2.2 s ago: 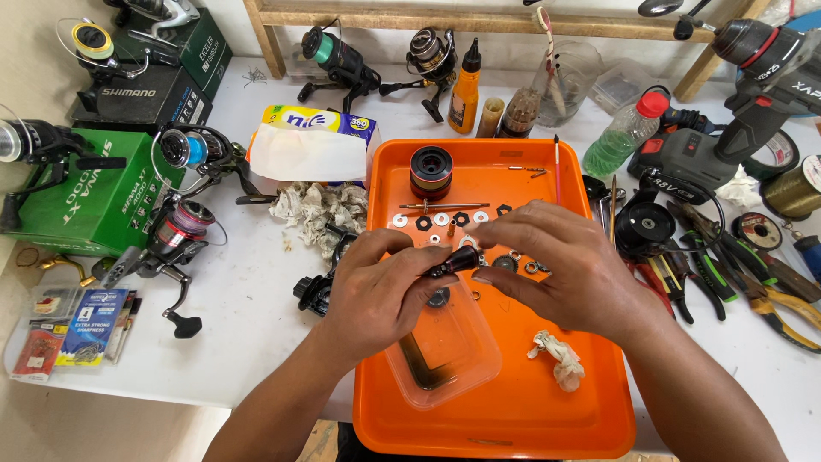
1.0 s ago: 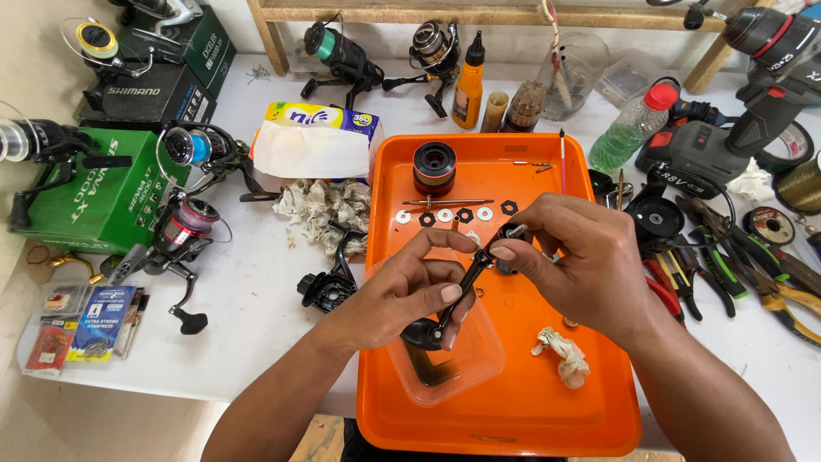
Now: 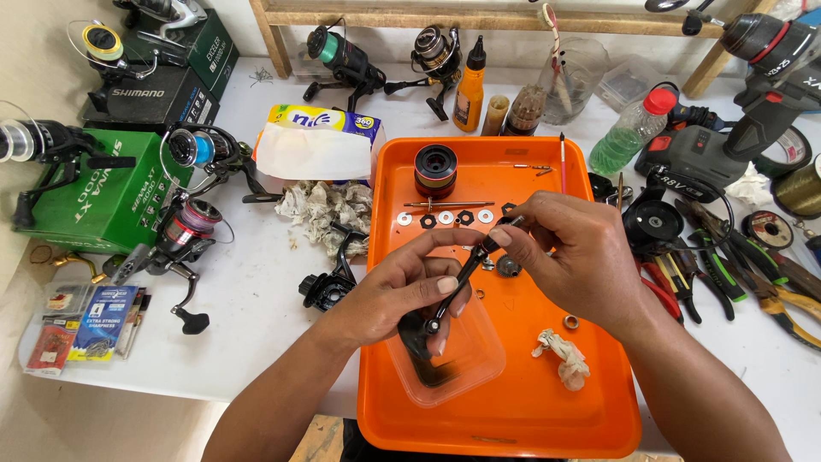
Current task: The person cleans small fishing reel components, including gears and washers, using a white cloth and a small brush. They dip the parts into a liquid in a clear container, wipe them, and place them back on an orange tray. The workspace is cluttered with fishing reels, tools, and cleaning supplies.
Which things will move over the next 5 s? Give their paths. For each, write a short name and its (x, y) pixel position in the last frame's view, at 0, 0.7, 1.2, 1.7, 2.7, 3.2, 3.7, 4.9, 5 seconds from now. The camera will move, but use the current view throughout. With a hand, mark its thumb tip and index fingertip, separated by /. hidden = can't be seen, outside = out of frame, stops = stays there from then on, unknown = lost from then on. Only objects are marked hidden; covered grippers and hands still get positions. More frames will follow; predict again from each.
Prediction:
black fishing reel crank handle: (466, 272) (437, 253) (437, 249) (433, 253) (430, 274) (431, 270) (407, 256) (408, 310) (405, 314)
long thin wooden-handled paintbrush: (620, 201) (620, 201) (620, 201) (620, 201) (620, 201) (620, 201) (621, 221) (628, 245) (628, 247)
left hand: (452, 279)/(481, 240) (431, 280)/(451, 227) (433, 265)/(445, 235) (436, 259)/(441, 270) (422, 275)/(422, 288) (433, 274)/(434, 280) (411, 264)/(393, 283) (408, 305)/(369, 320) (401, 307)/(363, 322)
right hand: (497, 230)/(515, 236) (490, 231)/(505, 240) (476, 256)/(469, 229) (454, 257)/(446, 240) (488, 301)/(481, 259) (484, 271)/(480, 238) (632, 180)/(645, 187) unknown

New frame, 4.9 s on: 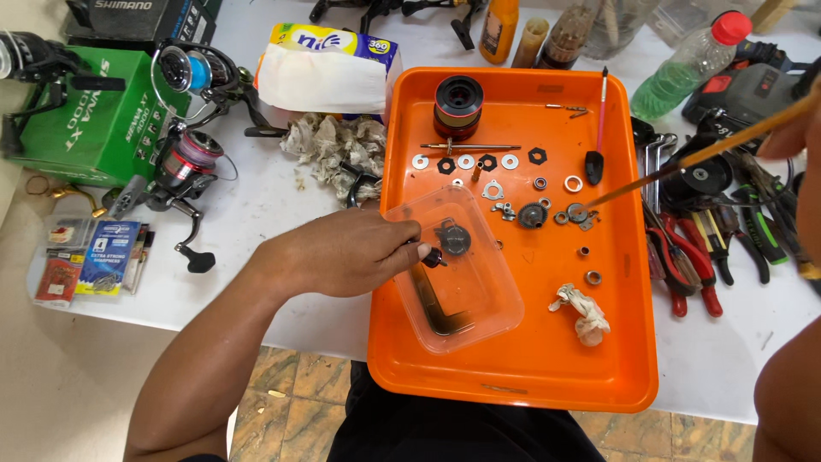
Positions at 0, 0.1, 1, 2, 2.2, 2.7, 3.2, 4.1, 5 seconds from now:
long thin wooden-handled paintbrush: (681, 193) (682, 196) (594, 323) (511, 370) stops
left hand: (427, 250)/(385, 264) (420, 252)/(378, 266) (417, 266)/(382, 289) (404, 276)/(404, 279) (410, 281)/(397, 285) (399, 272)/(405, 276) (411, 271)/(410, 271) (416, 268)/(414, 267) (417, 267)/(417, 266)

